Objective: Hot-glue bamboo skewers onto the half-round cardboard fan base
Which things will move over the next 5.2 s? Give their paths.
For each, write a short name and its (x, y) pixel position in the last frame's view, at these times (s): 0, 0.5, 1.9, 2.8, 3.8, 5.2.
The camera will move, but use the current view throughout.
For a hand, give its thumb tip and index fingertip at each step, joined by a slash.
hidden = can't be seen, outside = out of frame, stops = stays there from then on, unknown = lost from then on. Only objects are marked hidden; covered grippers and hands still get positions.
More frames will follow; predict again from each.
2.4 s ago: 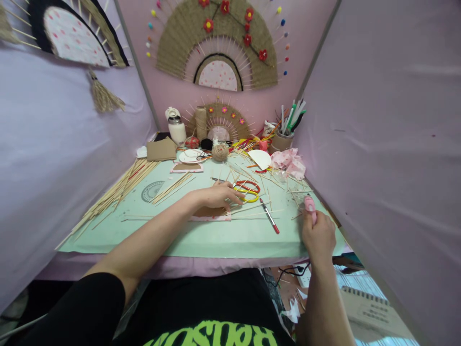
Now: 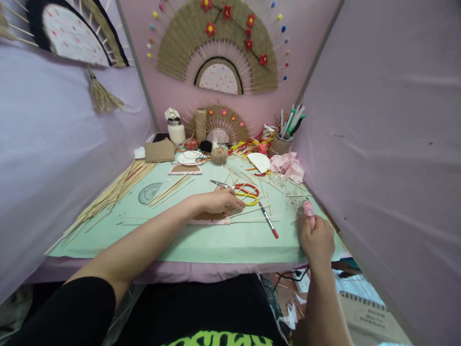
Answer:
pink hot glue gun: (309, 211) (309, 212) (299, 212) stops
left hand: (231, 212)/(243, 214) (231, 211)/(243, 214) (216, 219)/(226, 218) (219, 219)/(225, 220) (217, 221)/(224, 222) (215, 221)/(223, 222)
right hand: (307, 214)/(305, 218) (306, 214)/(305, 218) (244, 204)/(240, 206) (233, 208)/(231, 213) (233, 209)/(232, 213) (234, 212)/(231, 217)

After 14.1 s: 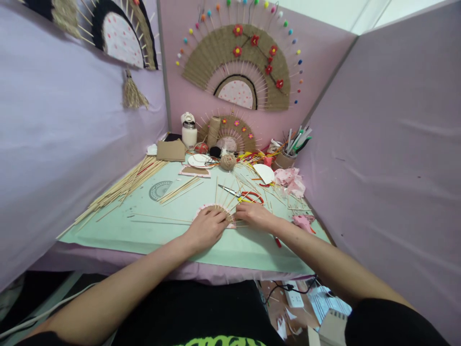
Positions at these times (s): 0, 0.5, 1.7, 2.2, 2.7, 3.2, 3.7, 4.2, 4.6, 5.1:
pink hot glue gun: (303, 223) (303, 223) (303, 223) (303, 223) (306, 224) (320, 221) (341, 237) (332, 239) (278, 234) (259, 230)
thin bamboo skewer: hidden hidden (252, 219) (252, 219) (252, 219) (252, 219) (256, 217) (256, 216) (228, 190) (225, 191)
left hand: (223, 227)/(228, 224) (223, 227)/(227, 224) (224, 227)/(230, 223) (223, 226)/(232, 222) (224, 225)/(231, 222) (223, 225)/(230, 222) (248, 215)/(249, 220) (251, 212)/(251, 217) (229, 186)/(226, 191) (230, 189)/(225, 194)
right hand: (238, 218)/(237, 220) (237, 218)/(237, 220) (277, 202)/(270, 200) (311, 224)/(306, 222) (299, 225)/(312, 227) (316, 220)/(316, 229) (342, 237)/(326, 232) (330, 244)/(312, 243) (280, 238)/(264, 243) (261, 231)/(253, 244)

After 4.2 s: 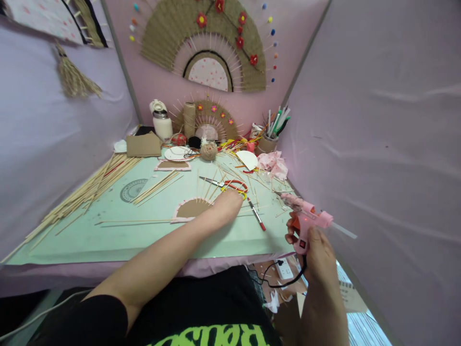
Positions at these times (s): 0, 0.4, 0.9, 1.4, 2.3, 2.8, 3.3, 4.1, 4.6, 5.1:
pink hot glue gun: (307, 218) (254, 221) (233, 221) (230, 220) (232, 220) (278, 202) (281, 208) (277, 209) stops
thin bamboo skewer: (238, 205) (205, 182) (203, 184) (202, 182) (202, 182) (202, 181) (222, 191) (235, 203) stops
left hand: (233, 201)/(234, 207) (205, 178)/(202, 184) (206, 181)/(203, 187) (206, 181)/(203, 187) (206, 182)/(203, 187) (206, 182)/(203, 188) (221, 192)/(221, 195) (206, 214)/(216, 215) stops
right hand: (307, 223)/(292, 224) (258, 224)/(246, 231) (239, 221)/(235, 233) (236, 219)/(232, 230) (238, 219)/(236, 231) (275, 208)/(278, 213) (279, 201)/(281, 193) (243, 202)/(240, 208) (241, 205)/(240, 210) (247, 200)/(241, 200)

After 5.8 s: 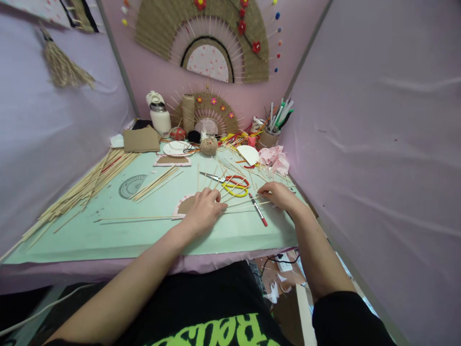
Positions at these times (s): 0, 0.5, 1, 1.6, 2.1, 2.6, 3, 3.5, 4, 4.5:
left hand: (221, 209)/(225, 210) (222, 208)/(226, 211) (223, 209)/(226, 211) (202, 212)/(216, 212) (206, 213)/(216, 215) stops
right hand: (262, 194)/(258, 195) (262, 193)/(257, 196) (262, 192)/(258, 193) (234, 204)/(230, 208) (230, 207)/(226, 209) stops

